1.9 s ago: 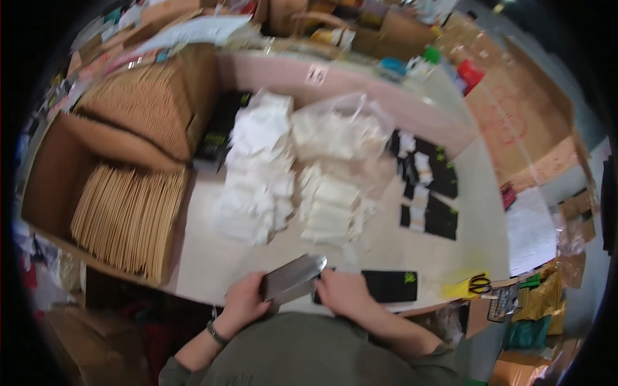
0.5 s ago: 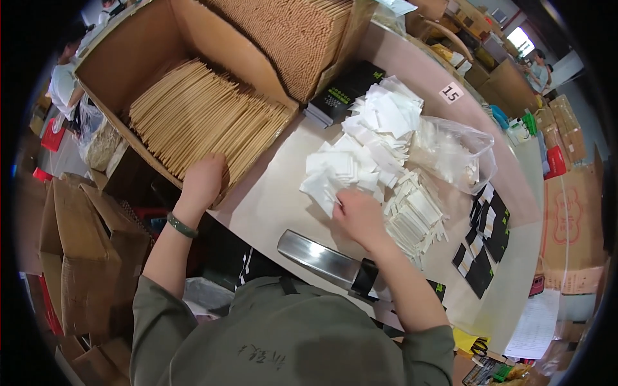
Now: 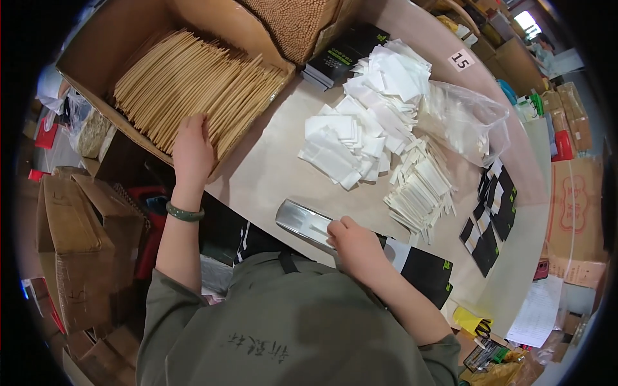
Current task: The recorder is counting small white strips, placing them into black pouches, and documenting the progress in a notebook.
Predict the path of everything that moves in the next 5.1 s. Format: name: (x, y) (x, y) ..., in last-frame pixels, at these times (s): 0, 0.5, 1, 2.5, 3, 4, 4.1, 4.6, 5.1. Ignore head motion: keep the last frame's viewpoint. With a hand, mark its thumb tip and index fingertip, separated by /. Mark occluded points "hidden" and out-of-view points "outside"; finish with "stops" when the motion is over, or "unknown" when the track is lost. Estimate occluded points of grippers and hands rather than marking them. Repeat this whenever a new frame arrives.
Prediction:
shiny metal scoop: (314, 228) (314, 228) (314, 228) (326, 227) (362, 246) (324, 244) (328, 244) (318, 232) (318, 232)
black paper pouch with green logo: hidden hidden hidden hidden hidden (405, 278) (404, 278) (394, 267) (394, 267)
folded white napkin: (319, 227) (332, 234) hidden hidden hidden hidden hidden hidden hidden
left hand: (206, 127)/(203, 118) (296, 223)/(295, 219) (314, 214)/(313, 206) (322, 240)/(335, 216) (335, 269)/(343, 251) (309, 254)/(332, 231) (313, 253)/(337, 230) (205, 134)/(198, 121) (212, 146)/(209, 147)
right hand: (332, 243)/(334, 237) (352, 266)/(363, 256) (338, 257)/(349, 242) (340, 255)/(342, 239) (369, 274)/(380, 251) (357, 251)/(362, 254) (351, 250)/(357, 252) (412, 221)/(414, 219) (343, 188)/(340, 181)

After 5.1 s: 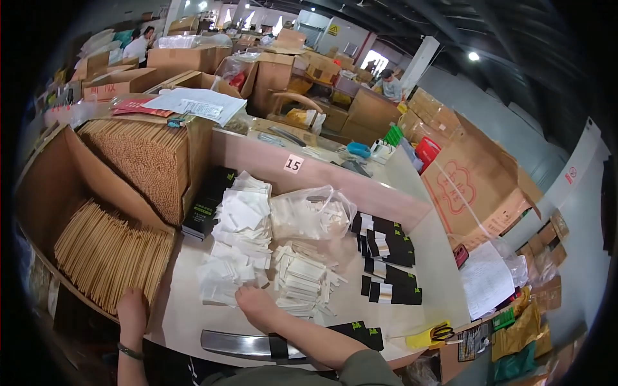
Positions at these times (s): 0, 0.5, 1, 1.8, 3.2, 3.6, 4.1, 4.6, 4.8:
shiny metal scoop: (243, 345) (243, 345) (243, 345) (243, 345) (260, 326) (252, 348) (240, 339) stops
black paper pouch with green logo: hidden hidden hidden hidden (343, 341) (338, 341) (326, 341) stops
pair of wooden chopsticks: hidden (121, 273) (187, 283) (234, 347) hidden hidden hidden hidden hidden
folded white napkin: (230, 292) (236, 313) (232, 312) hidden hidden hidden hidden hidden hidden
folded white napkin: hidden hidden hidden hidden hidden hidden hidden (220, 276) (227, 297)
left hand: (139, 299)/(137, 300) (151, 305)/(149, 298) (179, 322)/(179, 317) (196, 342)/(194, 341) (248, 346)/(240, 332) (238, 357)/(243, 336) (171, 310)/(165, 296) (140, 295)/(137, 294) (136, 300)/(134, 295)
right hand: (246, 305)/(241, 301) (252, 309)/(256, 307) (247, 319)/(250, 316) (279, 362)/(279, 348) (288, 347)/(300, 341) (287, 342)/(293, 342) (305, 307)/(308, 304) (235, 298)/(234, 294) (241, 306)/(243, 303)

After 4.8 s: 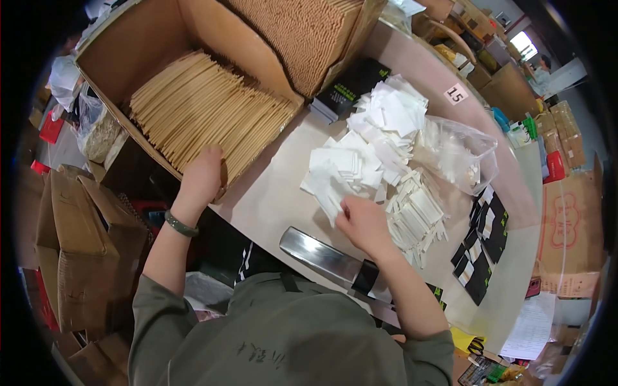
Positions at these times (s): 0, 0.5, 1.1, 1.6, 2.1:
shiny metal scoop: (323, 258) (323, 258) (323, 258) (349, 256) (362, 255)
black paper pouch with green logo: (394, 292) (394, 292) (397, 292) (449, 290) (477, 284)
pair of wooden chopsticks: hidden (321, 206) (338, 246) hidden hidden
folded white napkin: (331, 200) (321, 255) hidden hidden hidden
left hand: (220, 167)/(219, 161) (278, 217)/(279, 218) (322, 241)/(323, 231) (315, 265)/(325, 242) (330, 278)/(339, 256)
right hand: (342, 216)/(345, 213) (333, 266)/(337, 262) (348, 285)/(357, 270) (399, 279)/(407, 272) (376, 280)/(386, 281)

